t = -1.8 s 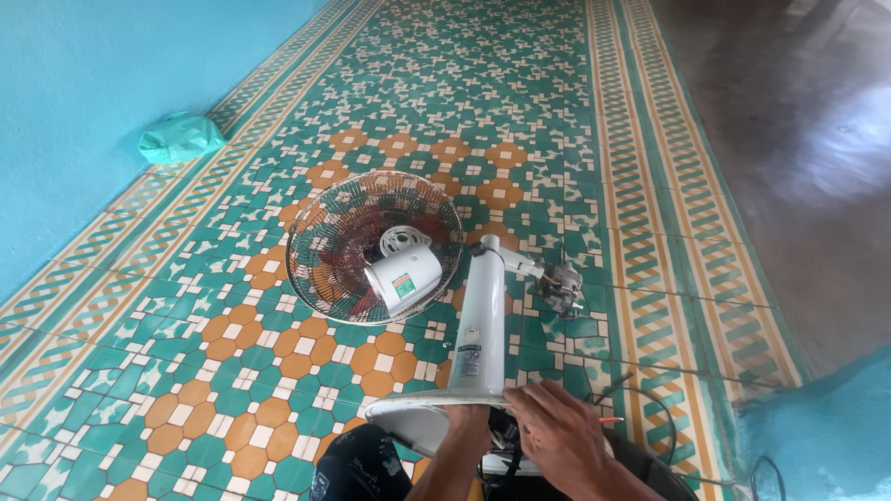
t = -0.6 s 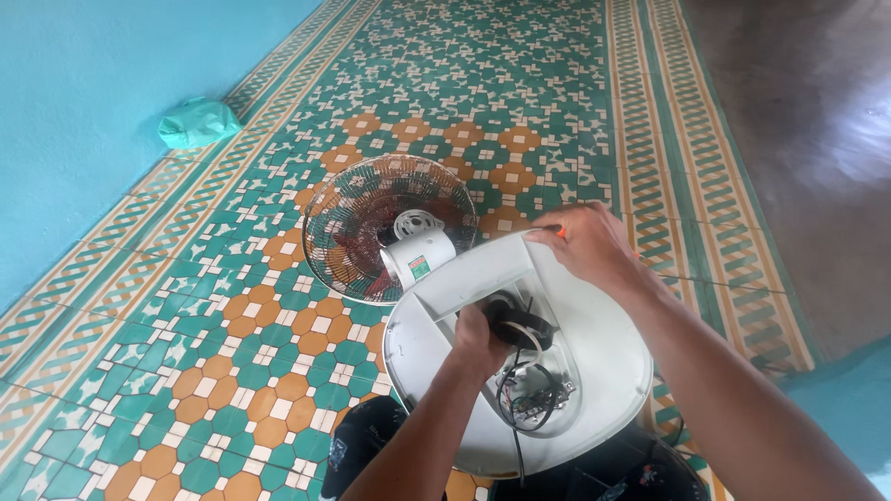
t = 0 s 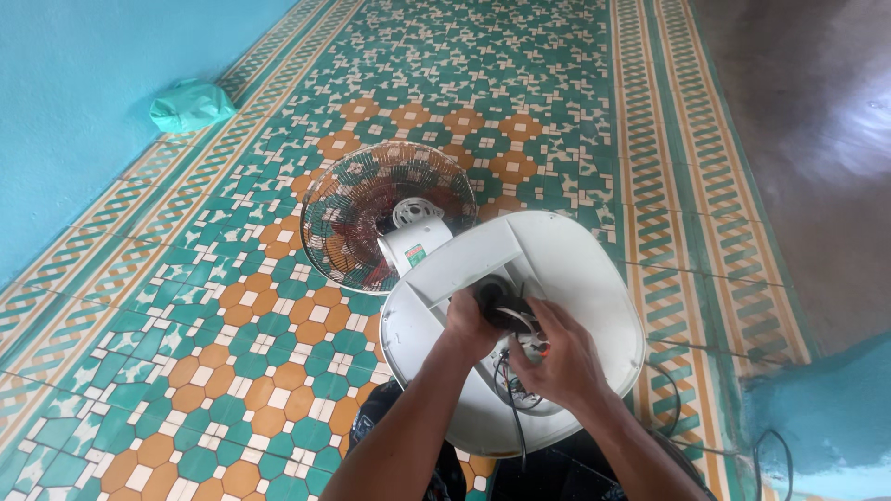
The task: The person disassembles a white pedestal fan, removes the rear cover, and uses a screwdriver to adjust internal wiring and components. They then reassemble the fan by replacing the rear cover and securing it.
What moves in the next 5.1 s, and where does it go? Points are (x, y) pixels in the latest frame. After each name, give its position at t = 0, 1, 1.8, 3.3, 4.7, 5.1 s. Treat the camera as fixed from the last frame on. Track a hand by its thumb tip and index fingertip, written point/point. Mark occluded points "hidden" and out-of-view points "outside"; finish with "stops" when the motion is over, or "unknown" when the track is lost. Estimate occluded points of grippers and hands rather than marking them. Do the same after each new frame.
orange screwdriver: (544, 349) hidden (579, 349) (569, 326) (554, 330) (570, 334)
black plastic locking ring: (510, 309) (530, 296) (516, 307) (512, 315) (529, 384) (529, 384)
left hand: (478, 275)/(501, 279) (477, 272)/(510, 286) (496, 277)/(519, 292) (490, 273)/(509, 290) (514, 276)/(504, 306) (503, 281)/(497, 312)
right hand: (513, 343)/(525, 297) (532, 335)/(529, 314) (536, 334)/(531, 327) (528, 315)/(535, 303) (534, 325)/(539, 319) (528, 326)/(534, 324)

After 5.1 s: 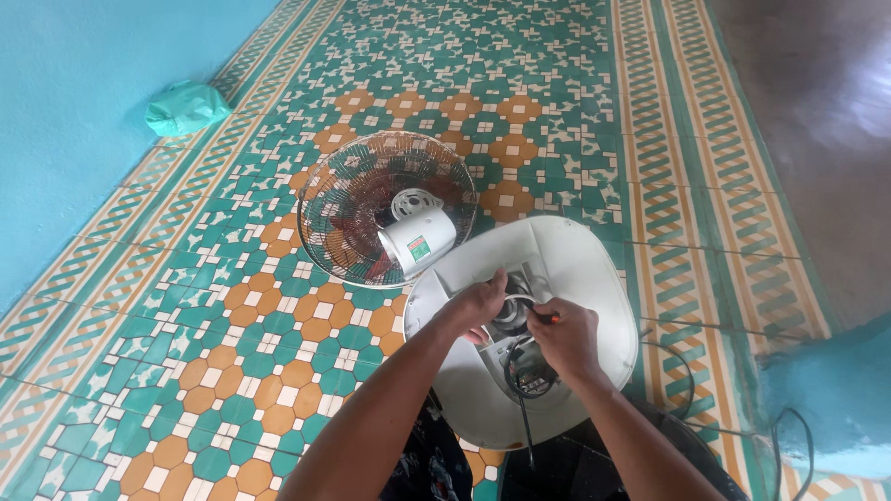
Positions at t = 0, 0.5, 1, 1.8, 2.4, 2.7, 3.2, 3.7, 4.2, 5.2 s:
white pedestal fan body with base: (521, 331) (508, 321) (519, 327) (532, 318) (550, 384) hidden hidden hidden hidden hidden
orange screwdriver: (548, 319) (525, 316) (536, 324) (584, 399) (616, 449) (611, 452) hidden hidden hidden hidden
left hand: (501, 269)/(498, 300) (484, 291)/(485, 295) (477, 304)/(486, 290) (479, 316)/(469, 280) (478, 338)/(439, 272) (472, 349)/(441, 277) (468, 367)/(441, 272) (475, 319)/(383, 179) outside/(250, 186) unknown
right hand: (528, 313)/(534, 309) (515, 317)/(517, 312) (519, 326)/(520, 326) (518, 348)/(519, 330) (615, 402)/(631, 402) (609, 421)/(633, 422) (603, 361)/(647, 293) (761, 270)/outside unknown

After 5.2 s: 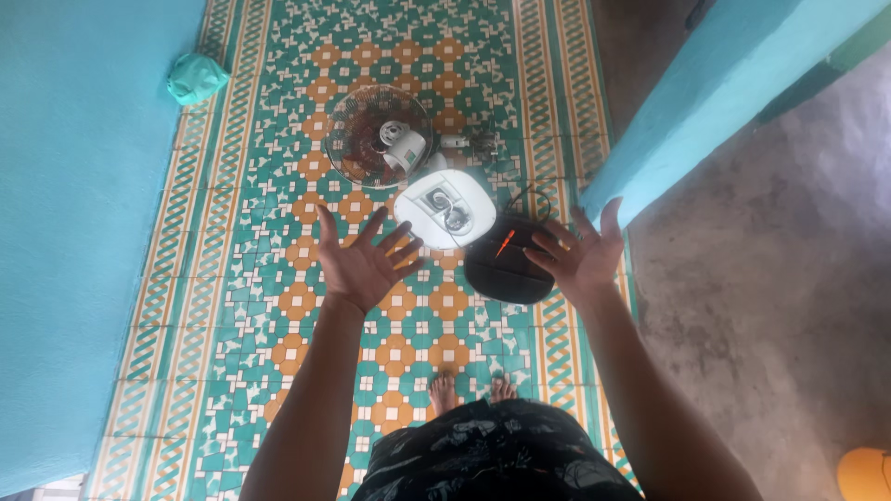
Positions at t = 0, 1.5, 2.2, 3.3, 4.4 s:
white pedestal fan body with base: (444, 209) (444, 209) (444, 209) (444, 209) (430, 223)
left hand: (316, 212)/(386, 211) (524, 326)/(527, 319) (482, 334)/(488, 270) (442, 226)/(418, 207) (424, 219)/(424, 216)
right hand: (619, 205)/(574, 212) (521, 309)/(497, 277) (525, 265)/(468, 286) (479, 212)/(484, 174) (473, 165)/(478, 174)

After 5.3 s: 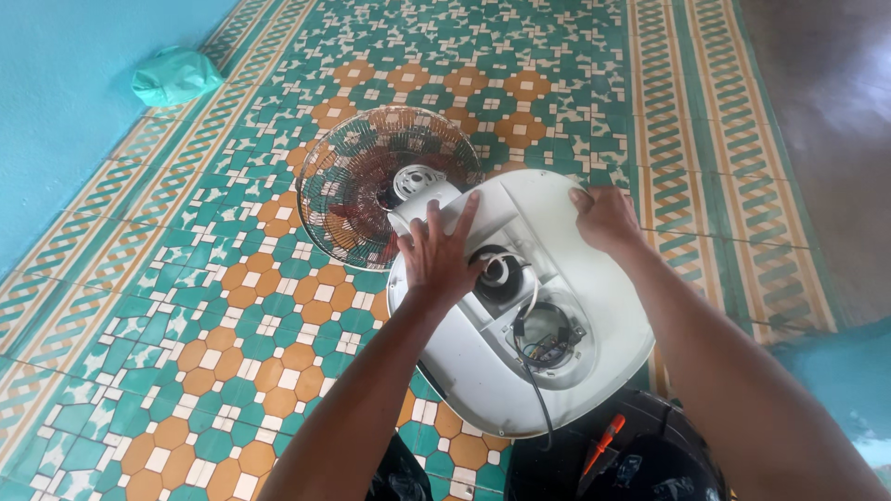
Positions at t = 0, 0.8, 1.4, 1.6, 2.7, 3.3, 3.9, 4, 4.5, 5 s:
white pedestal fan body with base: (521, 303) (449, 287) (453, 281) (446, 274) (430, 249) (423, 243) (413, 253) (412, 256) (423, 261) (432, 257)
left hand: (482, 270)/(474, 196) (469, 262)/(480, 184) (468, 261)/(474, 181) (467, 260)/(473, 181) (477, 259)/(462, 181) (471, 259)/(464, 181) (471, 259)/(464, 180) (471, 259)/(465, 180) (467, 256)/(477, 179) (475, 254)/(477, 178)
right hand: (575, 192)/(580, 200) (516, 263)/(528, 251) (519, 250)/(517, 243) (522, 254)/(516, 248) (522, 267)/(520, 261) (520, 271)/(521, 267) (514, 260)/(513, 251) (511, 258)/(513, 246) (513, 253)/(511, 237) (507, 246)/(507, 233)

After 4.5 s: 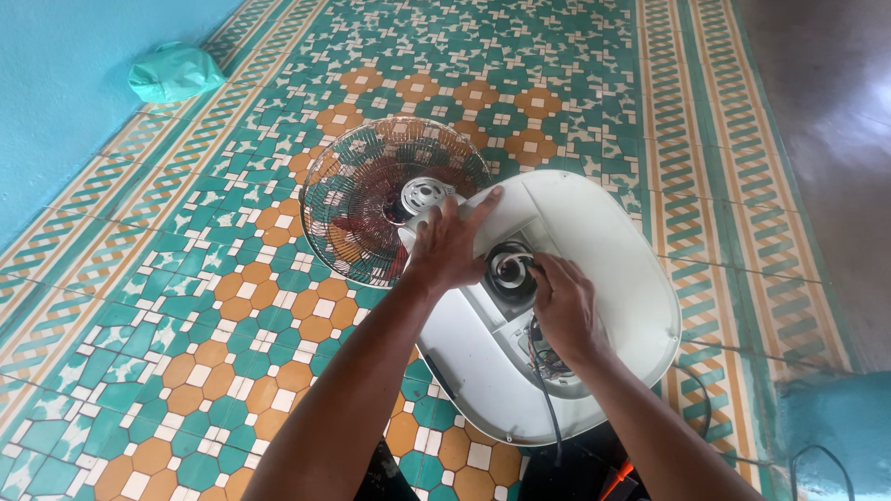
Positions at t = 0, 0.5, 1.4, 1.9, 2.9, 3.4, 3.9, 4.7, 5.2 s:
black plastic locking ring: (553, 351) (553, 351) (553, 351) (553, 351) (553, 351) (563, 330) (560, 297) (528, 261) (518, 265)
right hand: (535, 268)/(534, 252) (527, 260)/(528, 247) (527, 266)/(532, 254) (530, 274)/(530, 252) (507, 315)/(519, 254) (575, 330)/(583, 316) (576, 291)/(579, 287) (510, 272)/(553, 234) (496, 298)/(542, 246)

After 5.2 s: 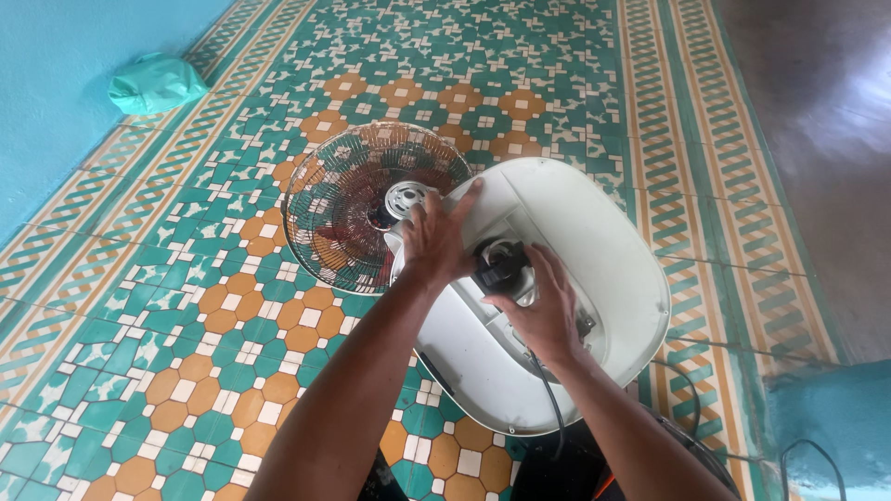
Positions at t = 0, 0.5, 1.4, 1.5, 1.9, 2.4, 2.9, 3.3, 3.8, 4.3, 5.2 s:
black plastic locking ring: (503, 266) (502, 237) (501, 261) (503, 261) (503, 267) (504, 267) (505, 267) (502, 267) (500, 267) (501, 263) (507, 258)
right hand: (485, 299)/(529, 246) (483, 264)/(518, 214) (479, 283)/(526, 244) (482, 287)/(526, 245) (533, 262)/(529, 247) (530, 259)/(519, 256) (529, 258)/(521, 249) (525, 261)/(520, 253) (523, 260)/(521, 254) (520, 254)/(521, 248) (498, 309)/(508, 268)

